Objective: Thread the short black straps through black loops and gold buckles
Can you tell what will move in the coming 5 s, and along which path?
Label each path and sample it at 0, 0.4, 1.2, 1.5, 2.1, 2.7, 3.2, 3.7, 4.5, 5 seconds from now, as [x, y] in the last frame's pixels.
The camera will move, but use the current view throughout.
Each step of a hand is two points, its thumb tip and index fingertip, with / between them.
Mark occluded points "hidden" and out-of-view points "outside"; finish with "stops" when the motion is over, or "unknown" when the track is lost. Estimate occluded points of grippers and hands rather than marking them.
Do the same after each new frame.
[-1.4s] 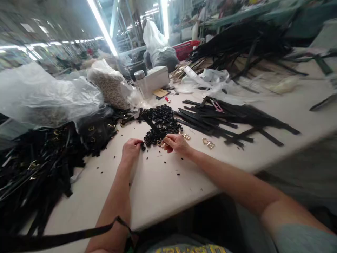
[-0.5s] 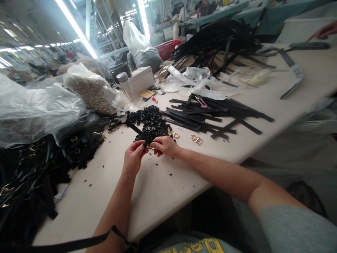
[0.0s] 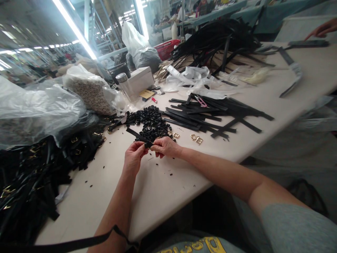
short black strap with gold buckle: [140, 137] [143, 141] [141, 137] [140, 135] [139, 144] [137, 141] [143, 145] [147, 144] [139, 144] [139, 140]
left hand: [147, 145]/[144, 144] [148, 146]/[146, 145] [152, 147]/[149, 145] [154, 148]/[152, 146] [146, 143]/[146, 144] [150, 144]/[150, 143] [148, 144]/[151, 142] [149, 148]/[152, 146] [150, 143]/[156, 143] [149, 143]/[153, 140]

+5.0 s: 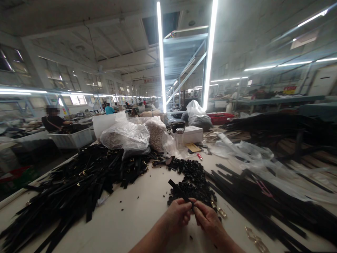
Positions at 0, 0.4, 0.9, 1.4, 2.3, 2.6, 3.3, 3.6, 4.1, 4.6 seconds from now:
short black strap with gold buckle: [181, 192] [181, 199] [128, 176] hidden hidden hidden hidden hidden hidden hidden
short black strap: hidden hidden hidden hidden hidden [221, 184] [189, 203] [186, 206] [188, 207] [188, 205]
small black loop: hidden hidden hidden hidden hidden hidden hidden [172, 195] [183, 204] [175, 200]
left hand: [192, 203]/[193, 201] [194, 207]/[194, 206] [127, 174]/[126, 175] [113, 180]/[117, 180] [184, 210]/[185, 207] [184, 207]/[184, 206] [176, 197]/[173, 189] [177, 198]/[173, 188] [184, 209]/[183, 206] [172, 196]/[173, 199]
right hand: [193, 206]/[188, 206] [192, 208]/[189, 210] [195, 209]/[194, 205] [222, 190]/[220, 191] [224, 195]/[222, 197] [228, 192]/[226, 192] [187, 207]/[186, 203] [181, 208]/[181, 203] [183, 208]/[184, 209] [187, 207]/[187, 205]

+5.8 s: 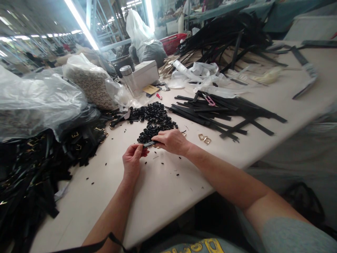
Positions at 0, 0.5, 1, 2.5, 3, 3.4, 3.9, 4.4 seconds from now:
short black strap: [155, 143] [158, 145] [167, 143] [175, 136] [172, 140] [173, 141] [168, 143] [163, 141]
small black loop: hidden hidden hidden [139, 139] [148, 144] [152, 144] [152, 145] hidden
left hand: [141, 145]/[141, 147] [146, 148]/[145, 148] [149, 149]/[149, 148] [138, 140]/[137, 141] [148, 143]/[145, 143] [152, 146]/[149, 143] [155, 147]/[151, 144] [151, 145]/[148, 145]
right hand: [155, 144]/[154, 140] [150, 150]/[150, 145] [152, 147]/[155, 146] [156, 137]/[157, 136] [153, 143]/[154, 143] [154, 144]/[155, 144] [154, 140]/[149, 134] [156, 142]/[161, 144]

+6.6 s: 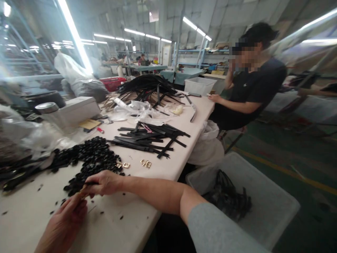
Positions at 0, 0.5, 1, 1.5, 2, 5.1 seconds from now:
left hand: [82, 191]/[81, 192] [79, 192]/[80, 193] [76, 192]/[77, 192] [81, 192]/[82, 189] [68, 193]/[64, 194] unknown
right hand: [82, 193]/[83, 193] [81, 185]/[85, 192] [77, 186]/[86, 189] [75, 193]/[89, 193] [85, 182]/[90, 184] unknown

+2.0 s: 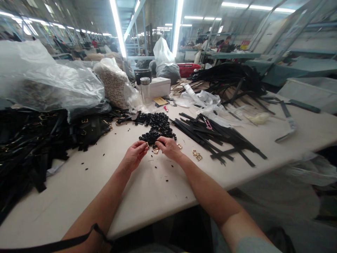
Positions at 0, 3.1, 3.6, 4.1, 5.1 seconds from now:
short black strap: [160, 143] hidden hidden [164, 166] [154, 148]

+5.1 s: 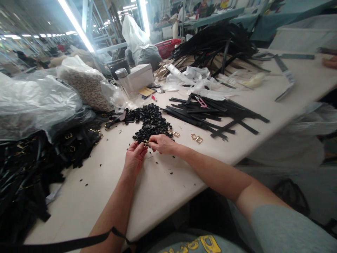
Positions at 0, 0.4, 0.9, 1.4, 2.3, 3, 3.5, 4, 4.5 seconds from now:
short black strap: [149, 144] [145, 144] [141, 142] [143, 142] [147, 147] [144, 132] [141, 124] [145, 125] [139, 131]
gold buckle: [146, 143] [139, 142] [144, 142] [147, 143] [149, 145] [144, 142] [149, 138] [153, 137] [149, 143]
left hand: [144, 143]/[140, 142] [139, 143]/[135, 143] [144, 142]/[140, 143] [144, 143]/[142, 143] [148, 149]/[146, 146] [146, 144]/[143, 143] [138, 140]/[137, 141] [134, 150]/[131, 151] [137, 146]/[134, 145]
right hand: [149, 145]/[150, 148] [152, 148]/[153, 152] [150, 146]/[151, 150] [148, 142]/[151, 145] [150, 144]/[154, 145] [143, 145]/[144, 141] [147, 135]/[150, 136] [150, 132]/[154, 133] [146, 141]/[150, 141]

